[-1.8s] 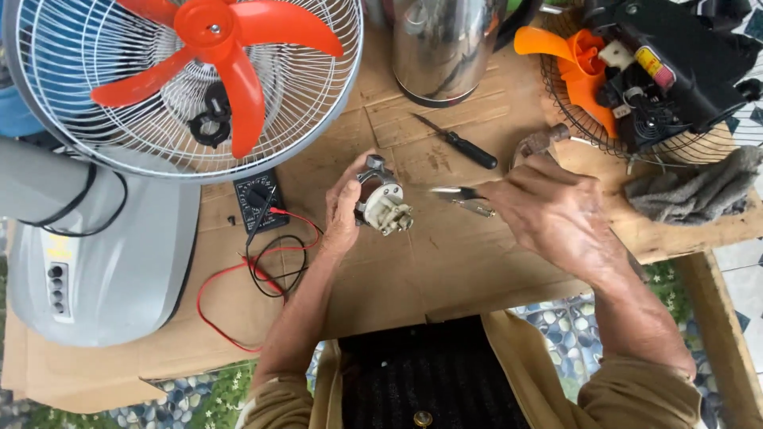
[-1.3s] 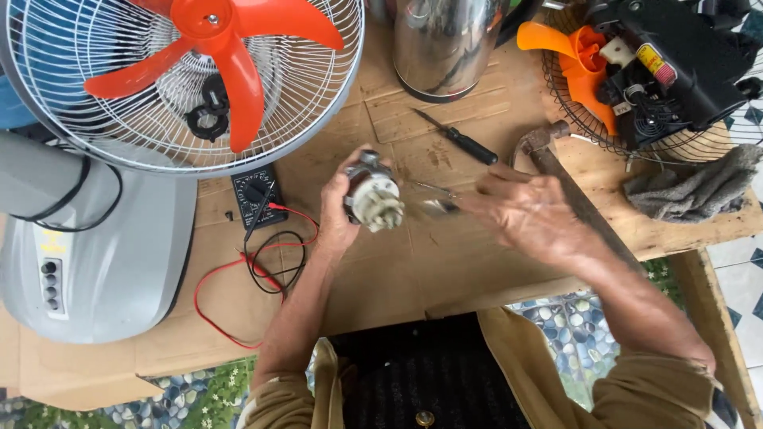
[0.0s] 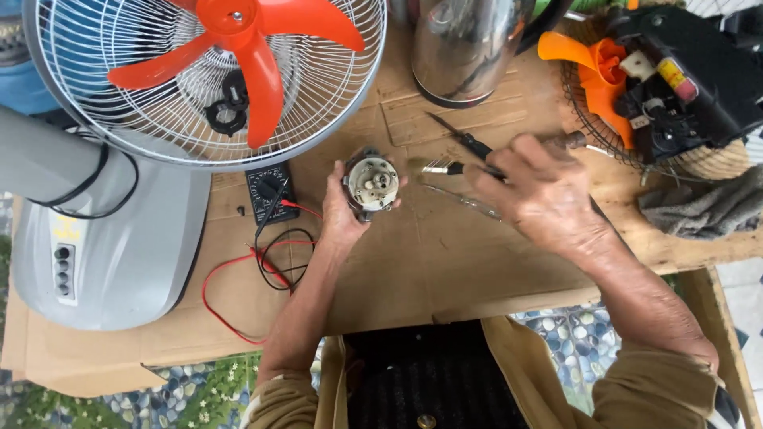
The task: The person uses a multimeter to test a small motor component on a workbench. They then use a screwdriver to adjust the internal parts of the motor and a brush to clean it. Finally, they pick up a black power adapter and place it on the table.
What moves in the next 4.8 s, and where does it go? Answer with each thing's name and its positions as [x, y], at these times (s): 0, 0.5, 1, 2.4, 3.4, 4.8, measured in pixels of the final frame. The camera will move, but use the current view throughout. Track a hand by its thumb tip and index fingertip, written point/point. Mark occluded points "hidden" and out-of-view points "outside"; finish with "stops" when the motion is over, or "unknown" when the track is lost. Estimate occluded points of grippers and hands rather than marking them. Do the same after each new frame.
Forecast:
small motor with white plastic gearbox: [372, 185] [370, 185] [368, 183] [392, 194] [363, 181] [374, 183]
small paintbrush with black handle: [461, 169] [464, 161] [440, 196] [446, 150] [436, 193] hidden
screwdriver with clear handle: [463, 199] [463, 199] [463, 199] [463, 199] hidden [478, 149]
left hand: [338, 160]/[373, 151] [337, 158]/[371, 149] [337, 165]/[362, 148] [364, 175]/[375, 151] [323, 164]/[339, 138] [359, 186]/[358, 143]
right hand: [486, 176]/[473, 174] [484, 165]/[474, 161] [459, 205]/[455, 204] [471, 162]/[481, 172] [447, 198]/[453, 201] [492, 176]/[495, 161]

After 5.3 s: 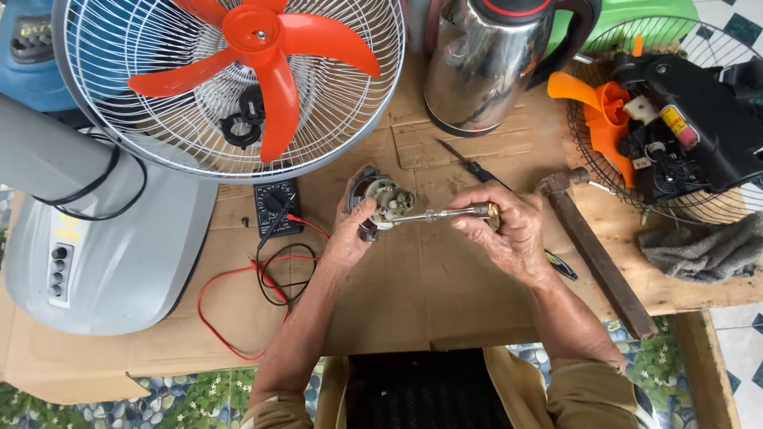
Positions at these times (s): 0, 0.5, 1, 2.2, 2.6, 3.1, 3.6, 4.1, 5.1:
screwdriver with clear handle: [441, 214] [442, 209] [444, 211] [444, 209] [450, 210] [454, 214] [456, 221] stops
left hand: [376, 199]/[368, 167] [377, 195]/[367, 170] [378, 194]/[370, 172] [382, 195]/[358, 168] [388, 201]/[343, 158] [392, 202]/[341, 158] [393, 199]/[354, 163] [401, 203]/[353, 160] [399, 203]/[358, 164]
right hand: [451, 221]/[455, 203] [449, 208]/[454, 195] [453, 211]/[451, 204] [456, 212]/[453, 212] [462, 207]/[477, 206] [470, 244]/[476, 211] [472, 220]/[476, 221] [474, 209]/[464, 207] [459, 230]/[476, 223]

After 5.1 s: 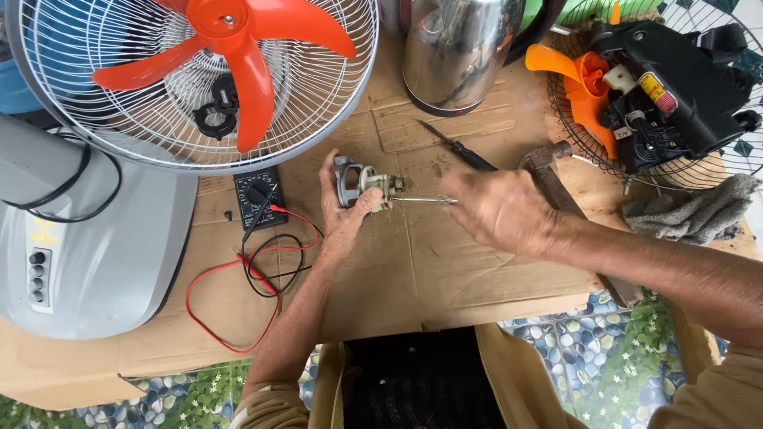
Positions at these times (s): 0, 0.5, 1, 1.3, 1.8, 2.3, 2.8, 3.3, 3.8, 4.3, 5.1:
small motor with white plastic gearbox: [366, 187] [369, 188] [369, 191] [367, 191] [368, 188] [370, 191] [366, 189] [370, 192] [381, 202] [383, 201] [376, 195]
left hand: [382, 189]/[338, 152] [384, 189]/[344, 155] [382, 188]/[350, 157] [378, 184]/[346, 159] [388, 192]/[347, 159] [383, 191]/[341, 158] [374, 188]/[356, 160] [390, 199]/[345, 156] [382, 206]/[361, 157] [380, 204]/[368, 158] [383, 200]/[352, 156]
right hand: [443, 212]/[461, 205] [444, 186]/[447, 190] [441, 204]/[459, 208] [439, 187]/[442, 196] [441, 199]/[449, 197] [445, 205]/[443, 217] [436, 207]/[445, 200] [449, 211]/[448, 218] [453, 192]/[475, 200] [467, 196]/[464, 192] [449, 216]/[454, 189]

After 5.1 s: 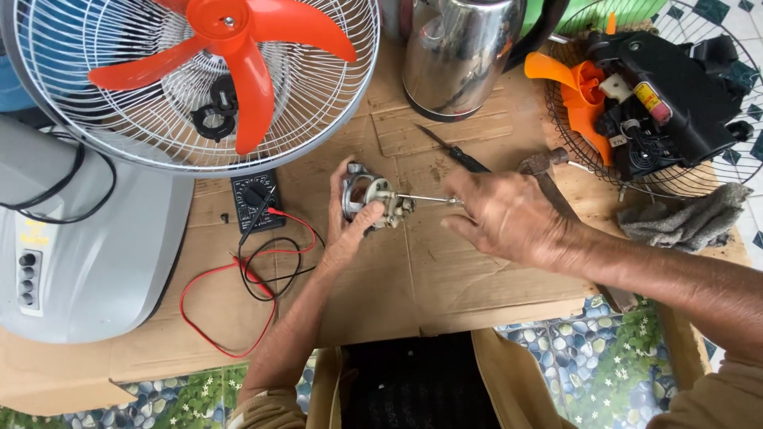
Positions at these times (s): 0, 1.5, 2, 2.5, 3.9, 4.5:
small motor with white plastic gearbox: [374, 199] [365, 199] [366, 199] [366, 198] [357, 193] [360, 193]
screwdriver with clear handle: [448, 200] [436, 210] [436, 205] [446, 210] [438, 200] [443, 206]
left hand: [381, 205]/[351, 160] [352, 185]/[358, 167] [355, 185]/[359, 166] [371, 197]/[345, 159] [364, 185]/[339, 157] [373, 196]/[333, 155]
right hand: [448, 221]/[453, 195] [439, 204]/[442, 202] [443, 203]/[448, 208] [444, 212]/[460, 219] [441, 203]/[442, 197] [445, 207]/[442, 210]

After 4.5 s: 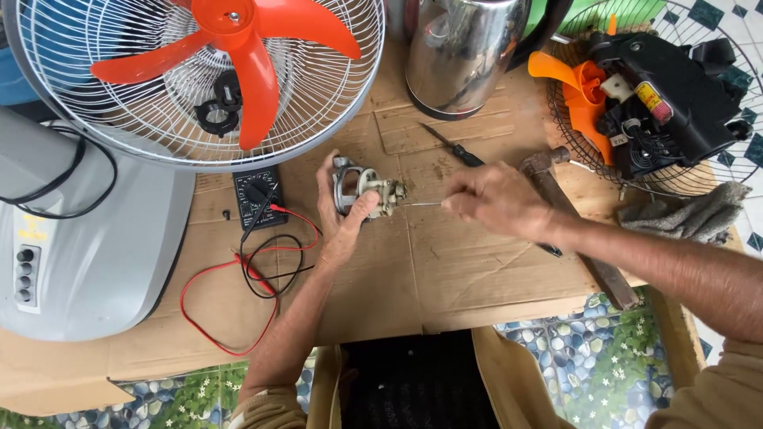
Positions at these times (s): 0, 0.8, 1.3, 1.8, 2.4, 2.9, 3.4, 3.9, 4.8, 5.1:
left hand: [378, 193]/[338, 153] [372, 186]/[334, 154] [356, 175]/[347, 161] [368, 189]/[326, 149] [364, 183]/[344, 160] [354, 199]/[368, 152] [344, 192]/[374, 156] [359, 190]/[373, 157] [356, 183]/[349, 152] [358, 183]/[351, 154]
right hand: [449, 205]/[447, 208] [438, 199]/[436, 212] [442, 203]/[451, 199] [442, 191]/[439, 204] [440, 206]/[453, 211] [465, 209]/[462, 221] [454, 205]/[459, 206] [460, 206]/[467, 211] [457, 204]/[461, 211] [445, 215]/[465, 221]

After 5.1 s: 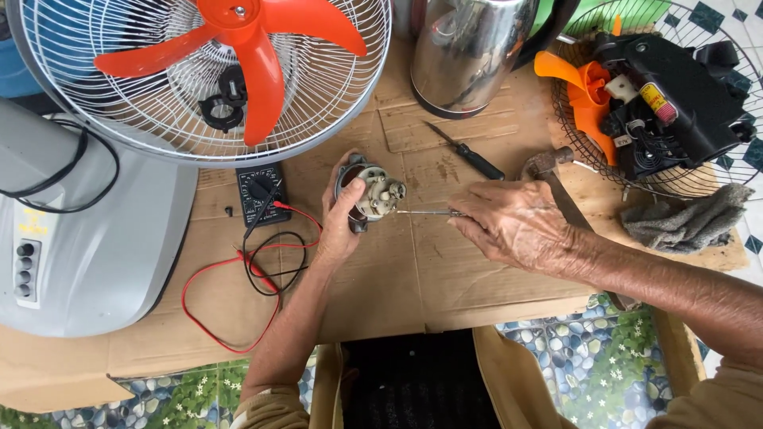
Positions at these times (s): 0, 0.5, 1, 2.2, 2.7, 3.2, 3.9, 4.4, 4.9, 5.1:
small motor with white plastic gearbox: [371, 192] [371, 193] [395, 206] [369, 195] [370, 196] [370, 196] [375, 196] [355, 191] [432, 220] [465, 222]
screwdriver with clear handle: [452, 212] [451, 212] hidden [446, 211] [447, 214] [448, 212] [457, 215] [423, 198] [414, 191] [414, 191]
left hand: [361, 181]/[354, 152] [362, 182]/[356, 153] [397, 203]/[380, 155] [362, 184]/[355, 157] [366, 183]/[365, 159] [367, 183]/[366, 156] [383, 196]/[344, 156] [360, 194]/[313, 154] [398, 247]/[391, 179] [408, 234]/[401, 184]
right hand: [450, 214]/[470, 220] [448, 216]/[470, 221] [438, 233]/[437, 237] [454, 211]/[448, 199] [454, 213]/[442, 198] [456, 211]/[446, 199] [453, 223]/[444, 222] [425, 207]/[427, 185] [429, 244]/[452, 195] [452, 238]/[494, 184]

